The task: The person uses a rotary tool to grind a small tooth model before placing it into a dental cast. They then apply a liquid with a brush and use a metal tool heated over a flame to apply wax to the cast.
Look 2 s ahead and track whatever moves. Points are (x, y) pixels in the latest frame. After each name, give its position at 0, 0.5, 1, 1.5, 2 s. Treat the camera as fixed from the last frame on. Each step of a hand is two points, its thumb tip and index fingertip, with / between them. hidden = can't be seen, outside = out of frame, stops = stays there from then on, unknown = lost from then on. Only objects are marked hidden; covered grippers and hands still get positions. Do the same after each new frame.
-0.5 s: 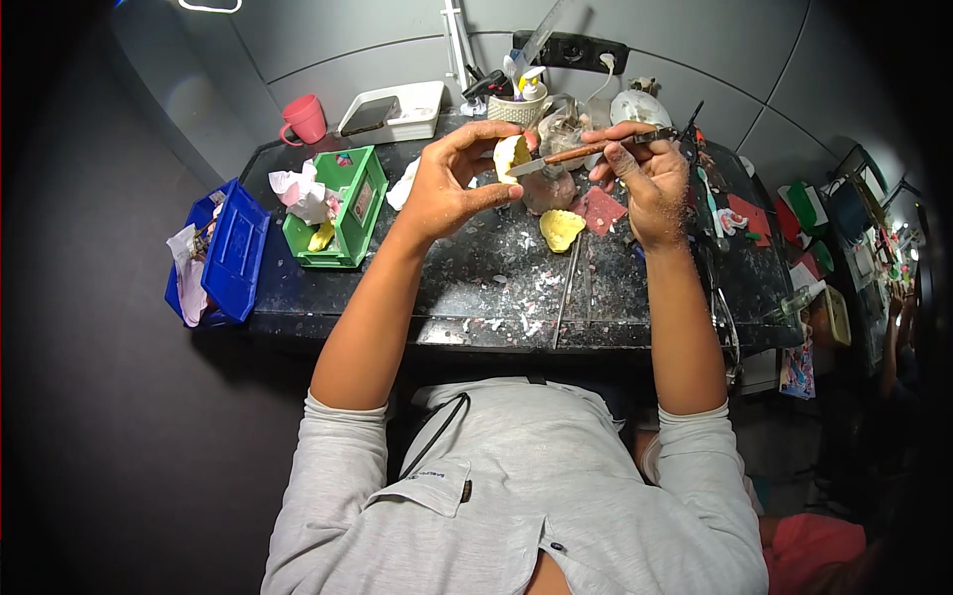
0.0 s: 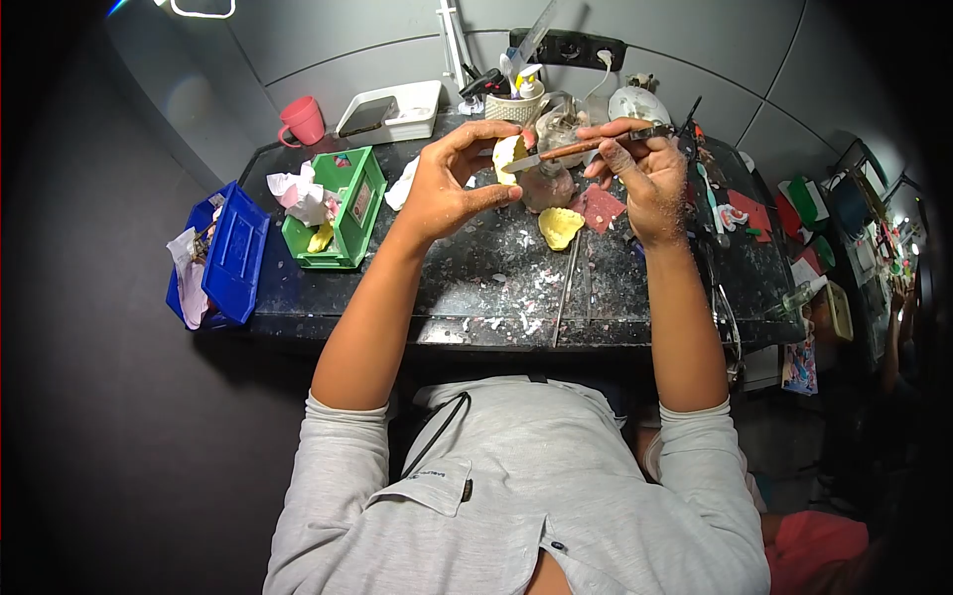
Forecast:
yellow dental cast with white base: (509, 158) (495, 139) (509, 152) (510, 186) (534, 201)
wax knife with wooden handle: (567, 150) (574, 241) (580, 247) stops
left hand: (524, 195)/(517, 132) (505, 165)/(496, 119) (519, 180)/(512, 128) (490, 140)/(539, 147) (517, 155)/(558, 172)
right hand: (608, 137)/(600, 130) (585, 202)/(600, 212) (607, 220)/(610, 218) (586, 164)/(587, 154) (568, 164)/(564, 150)

